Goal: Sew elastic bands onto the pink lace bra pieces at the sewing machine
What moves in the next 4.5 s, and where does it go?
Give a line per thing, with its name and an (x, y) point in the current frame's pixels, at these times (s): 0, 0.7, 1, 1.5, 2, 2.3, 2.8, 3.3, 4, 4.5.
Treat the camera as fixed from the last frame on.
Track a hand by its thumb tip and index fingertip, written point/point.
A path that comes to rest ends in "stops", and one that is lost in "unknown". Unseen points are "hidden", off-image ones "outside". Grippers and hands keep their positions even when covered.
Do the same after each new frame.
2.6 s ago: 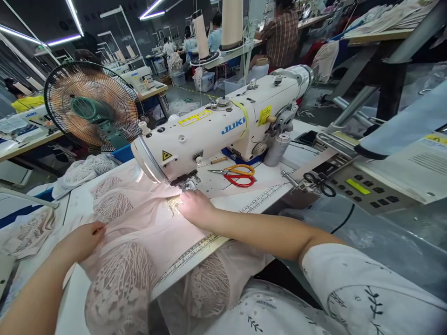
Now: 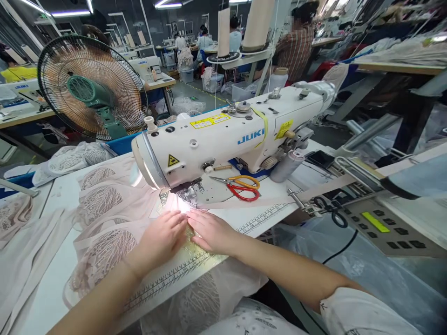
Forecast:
pink lace bra piece: (112, 228) (107, 223) (106, 221) (111, 215) (110, 196) stops
pink lace bra piece: (196, 302) (196, 302) (196, 302) (196, 314) (199, 324) outside (129, 295) (118, 276) (106, 280) (106, 279)
left hand: (184, 231)/(190, 222) (168, 217)/(178, 210) (166, 213)/(175, 208) (131, 252)/(130, 252) (138, 317)/(151, 293) outside/(189, 308) (32, 298)/(81, 258) (103, 235)/(108, 224) (184, 222)/(180, 210) (183, 212)/(178, 202)
right hand: (191, 239)/(186, 220) (190, 238)/(187, 220) (190, 236)/(186, 219) (243, 291)/(241, 285) (236, 286)/(246, 295) outside (190, 230)/(184, 231) (186, 220)/(183, 224) (205, 252)/(196, 240) (200, 252)/(192, 235)

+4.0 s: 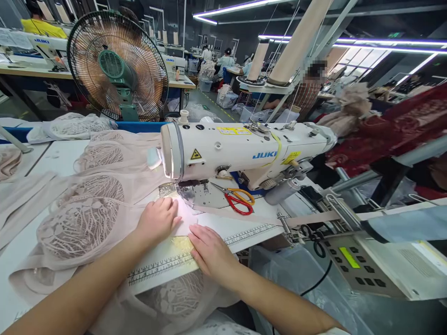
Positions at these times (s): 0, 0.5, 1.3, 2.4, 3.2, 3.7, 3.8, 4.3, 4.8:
pink lace bra piece: (84, 256) (84, 255) (82, 246) (86, 242) (92, 252) (91, 241) (100, 225) (103, 211) (100, 216)
left hand: (179, 217)/(176, 205) (180, 207)/(176, 197) (163, 222)/(177, 211) (159, 202)/(172, 197) (102, 237)/(114, 219) (78, 207)/(76, 216) (83, 198)/(80, 210) (171, 183)/(167, 186) (167, 210)/(174, 206)
right hand: (193, 251)/(186, 237) (187, 249)/(183, 232) (173, 240)/(172, 221) (176, 240)/(173, 227) (127, 300)/(131, 293) (187, 232)/(183, 238) (183, 216)/(177, 220) (160, 240)/(157, 226) (163, 243)/(162, 226)

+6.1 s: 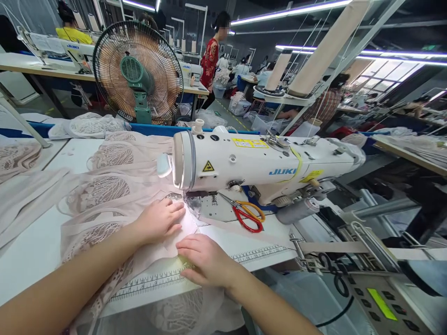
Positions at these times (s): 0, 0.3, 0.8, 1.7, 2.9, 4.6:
pink lace bra piece: (108, 216) (107, 215) (110, 214) (110, 211) (107, 210) (108, 198)
left hand: (180, 225)/(184, 213) (182, 217)/(183, 206) (180, 218)/(184, 210) (180, 217)/(183, 208) (176, 208)/(180, 205) (138, 229)/(131, 241)
right hand: (180, 275)/(177, 257) (182, 264)/(178, 247) (182, 264)/(179, 250) (189, 245)/(185, 236) (188, 245)/(186, 230) (189, 253)/(184, 238)

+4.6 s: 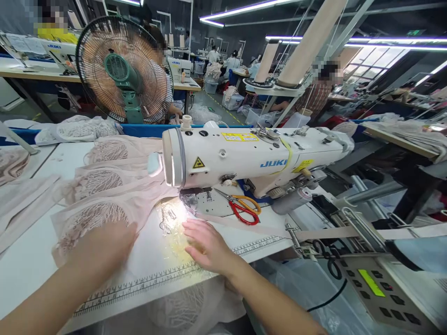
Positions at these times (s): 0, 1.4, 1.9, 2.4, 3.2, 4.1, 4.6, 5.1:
pink lace bra piece: (101, 203) (104, 179) stops
pink lace bra piece: (185, 305) outside outside (62, 306) (80, 277) (89, 265) (93, 256) (96, 252)
left hand: (134, 232)/(128, 244) outside unknown
right hand: (186, 252)/(182, 237) outside (187, 302)/(182, 275) (168, 212)/(169, 216) (197, 255)/(189, 246) (180, 244)/(179, 233) (182, 239)/(181, 237) (184, 234)/(181, 234)

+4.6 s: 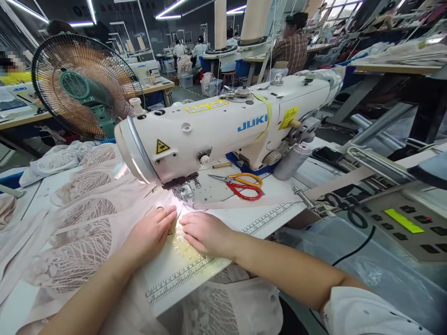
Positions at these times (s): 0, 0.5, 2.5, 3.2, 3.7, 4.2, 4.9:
pink lace bra piece: (77, 284) (83, 278) (90, 246) (91, 254) (92, 249) stops
left hand: (169, 224)/(178, 216) (164, 211)/(172, 204) unknown
right hand: (184, 237)/(183, 236) (185, 231)/(182, 233) (154, 268)/(149, 245) (174, 274)/(166, 249) (182, 258)/(175, 238) (187, 245)/(181, 236) (187, 241)/(181, 231)

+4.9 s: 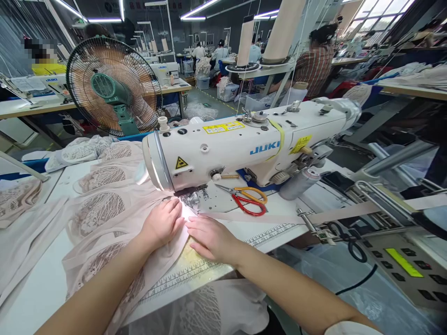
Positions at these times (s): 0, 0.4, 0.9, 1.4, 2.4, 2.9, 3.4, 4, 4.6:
pink lace bra piece: (106, 237) (106, 234) (106, 232) (105, 226) (107, 191) stops
pink lace bra piece: (201, 309) (201, 309) (201, 309) (201, 309) outside outside (95, 313) (100, 263) (96, 264)
left hand: (181, 217)/(183, 207) (181, 224)/(184, 221) (171, 225)/(183, 218) (160, 227)/(163, 229) (114, 312)/(130, 286) outside/(174, 320) outside/(50, 254) (137, 234)/(146, 225) (181, 225)/(178, 219)
right hand: (190, 244)/(186, 235) (190, 243)/(185, 228) (189, 248)/(185, 227) (191, 244)/(185, 230) (229, 311)/(212, 286) outside (186, 246)/(186, 245) (179, 221)/(177, 225) (202, 265)/(193, 251)

